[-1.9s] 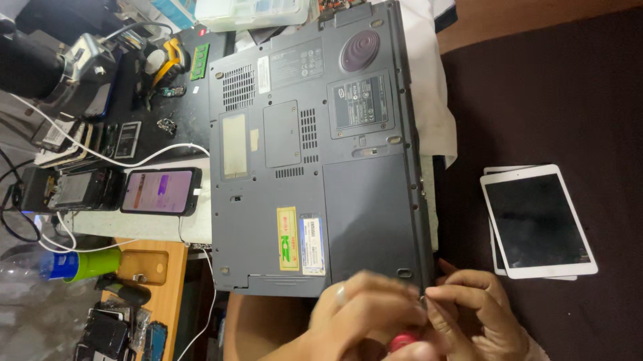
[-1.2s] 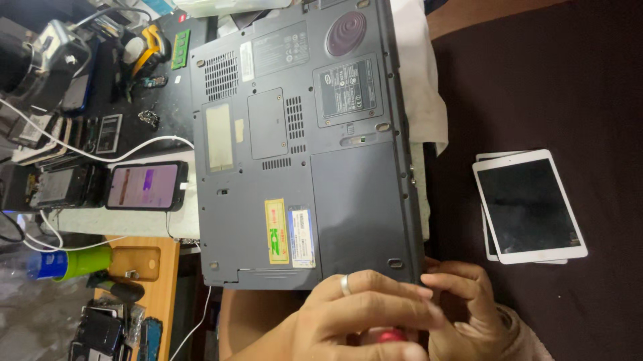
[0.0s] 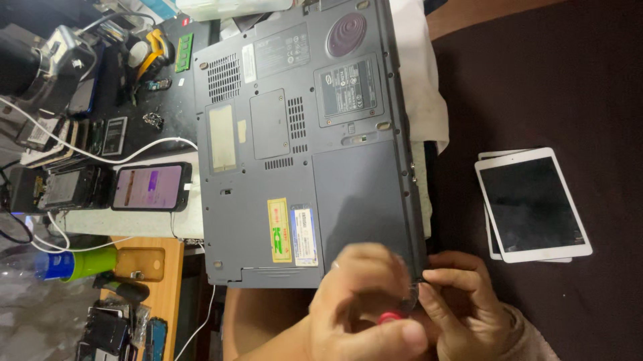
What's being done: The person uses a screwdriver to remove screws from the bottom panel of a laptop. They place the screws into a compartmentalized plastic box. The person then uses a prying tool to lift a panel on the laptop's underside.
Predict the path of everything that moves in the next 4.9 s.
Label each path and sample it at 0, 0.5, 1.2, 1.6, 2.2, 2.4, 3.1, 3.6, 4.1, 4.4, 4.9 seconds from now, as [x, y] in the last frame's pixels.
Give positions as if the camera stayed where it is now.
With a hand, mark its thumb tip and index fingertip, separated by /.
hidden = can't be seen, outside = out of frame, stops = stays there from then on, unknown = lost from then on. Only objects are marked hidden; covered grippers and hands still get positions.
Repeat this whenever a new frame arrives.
red-capped precision screwdriver: [396, 314] [394, 310] [427, 321] [420, 331] [421, 325] [419, 325] [412, 325] [397, 313] [419, 342] [393, 309] [404, 325]
left hand: [428, 340]/[418, 331] [420, 319]/[419, 314] [435, 330]/[425, 287] [433, 317]/[434, 314] [423, 319]/[421, 315] [458, 286]/[450, 287] [428, 334]/[436, 331] [418, 331]/[422, 317] [435, 346]/[442, 336] [425, 330]/[427, 316] [405, 334]/[416, 333]
right hand: [424, 286]/[429, 277] [432, 281]/[436, 269] [439, 282]/[433, 264] [429, 310]/[418, 272] [423, 292]/[420, 264] [436, 313]/[422, 297] [430, 309]/[426, 280] [423, 307]/[406, 275] [433, 326]/[424, 294] [411, 304]/[413, 278] [401, 296]/[417, 280]

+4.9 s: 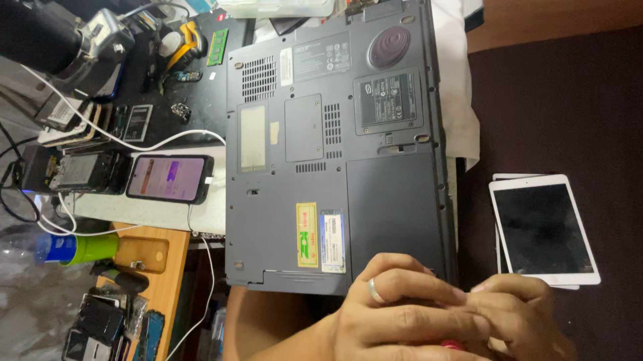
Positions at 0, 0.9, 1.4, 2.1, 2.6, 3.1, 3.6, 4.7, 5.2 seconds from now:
gray Acer laptop: [343, 156] [343, 156] [343, 156] [343, 156] [343, 156] [343, 156] [343, 156] [356, 159] [356, 141]
red-capped precision screwdriver: [451, 344] [463, 345] [451, 350] [442, 333] [441, 336] [458, 340] [459, 329] [226, 268] [210, 234]
left hand: [451, 353]/[468, 354] [517, 251]/[519, 268] [462, 345]/[476, 346] [474, 352]/[476, 342] [452, 350]/[471, 348] [491, 308]/[512, 306] [474, 326]/[486, 333] [232, 259]/[236, 246] [235, 231]/[236, 221]
right hand: [440, 314]/[455, 299] [474, 339]/[453, 308] [458, 329]/[451, 307] [481, 326]/[461, 296] [464, 327]/[453, 304] [462, 339]/[460, 302] [472, 325]/[443, 300] [450, 261]/[485, 220] [445, 221]/[470, 199]

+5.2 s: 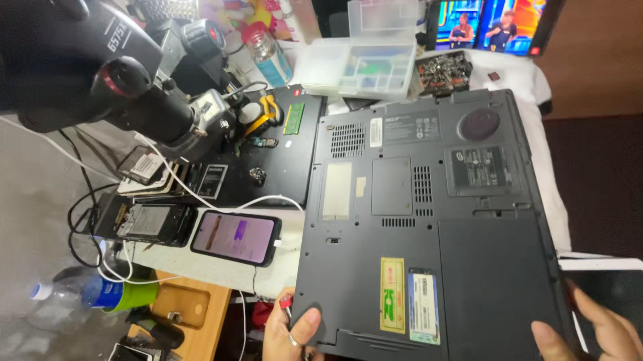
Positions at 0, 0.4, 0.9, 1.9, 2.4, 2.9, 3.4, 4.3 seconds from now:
gray Acer laptop: [432, 217] [432, 218] [434, 217] [433, 195] [433, 195] [433, 195] [433, 195] [433, 202]
red-capped precision screwdriver: [288, 309] [287, 309] [286, 302] [406, 16] [409, 53] [411, 56] [414, 59] [292, 226]
left hand: [317, 309]/[312, 294] [315, 301]/[310, 290] [314, 298]/[307, 280] [392, 23]/[405, 24] [399, 59]/[394, 61] [396, 58]/[396, 60] [398, 60]/[396, 61] [304, 230]/[304, 217]
right hand: [544, 316]/[571, 294] [534, 331]/[562, 297] [435, 245]/[437, 191] [415, 168]/[409, 133] [421, 162]/[413, 131] [417, 162]/[411, 132] [418, 162]/[411, 129] [419, 196]/[418, 151]

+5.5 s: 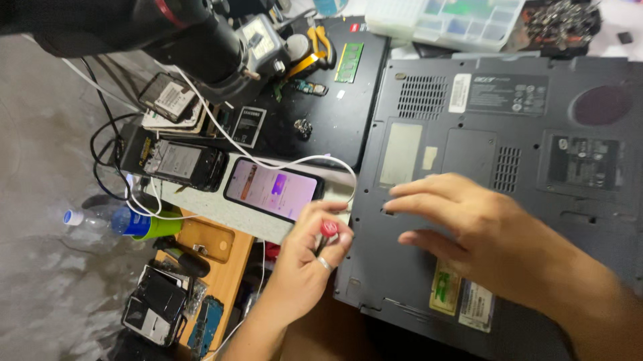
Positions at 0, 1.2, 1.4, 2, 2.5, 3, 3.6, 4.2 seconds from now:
gray Acer laptop: [508, 199] [492, 197] [489, 194] [507, 198] stops
red-capped precision screwdriver: [325, 236] [325, 234] [318, 225] [249, 199] [306, 199] [312, 177] [329, 164] [330, 171]
left hand: [346, 239]/[345, 235] [344, 239]/[348, 226] [340, 227]/[348, 216] [267, 206]/[272, 191] [325, 209]/[309, 198] [329, 188]/[314, 176] [356, 167]/[335, 152] [368, 172]/[345, 149]
right hand: [410, 240]/[398, 205] [476, 162]/[470, 156] [467, 162]/[463, 157] [440, 132]/[438, 124] [451, 127]/[451, 121] [449, 126]/[449, 123] [451, 125]/[450, 122] [450, 123]/[449, 117]

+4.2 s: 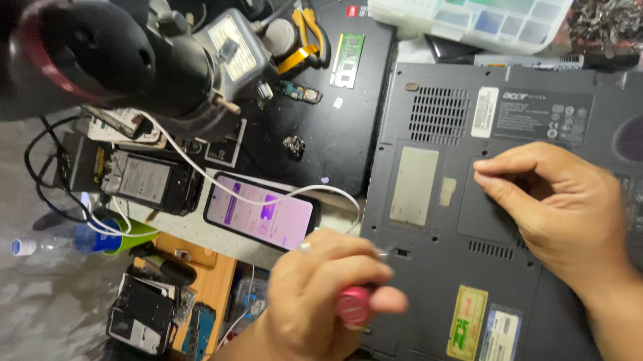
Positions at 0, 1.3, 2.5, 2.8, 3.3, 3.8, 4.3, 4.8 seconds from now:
red-capped precision screwdriver: [363, 291] [369, 277] [369, 272] [370, 263] [327, 320] [333, 323] [340, 288] [357, 284]
left hand: [411, 292]/[382, 265] [408, 269]/[389, 255] [354, 275]/[353, 270] [389, 257]/[383, 248] [336, 310]/[337, 298] [345, 325]/[340, 312] [350, 284]/[308, 289] [370, 273]/[345, 285]
right hand: [486, 178]/[486, 170] [488, 180]/[488, 172] [488, 192]/[492, 183] [489, 191]/[493, 184] [475, 197]/[479, 191] [377, 247]/[369, 241] [388, 252]/[352, 198] [388, 253]/[355, 206]

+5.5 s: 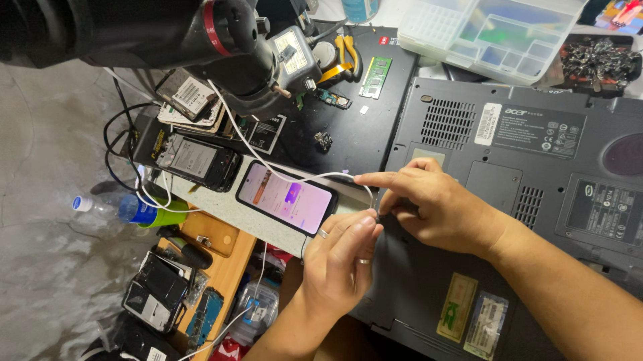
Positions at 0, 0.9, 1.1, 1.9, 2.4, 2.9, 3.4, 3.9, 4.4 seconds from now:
left hand: [374, 226]/[362, 219] [368, 216]/[363, 212] [365, 234]/[362, 225] [378, 247]/[400, 233] [382, 227]/[384, 207] [355, 232]/[375, 228] [364, 237]/[382, 227] [369, 238]/[381, 229] [360, 239]/[381, 234]
right hand: [400, 217]/[357, 181] [414, 214]/[411, 166] [416, 213]/[418, 166] [413, 225]/[414, 176] [408, 223]/[411, 174] [405, 224]/[408, 174] stops

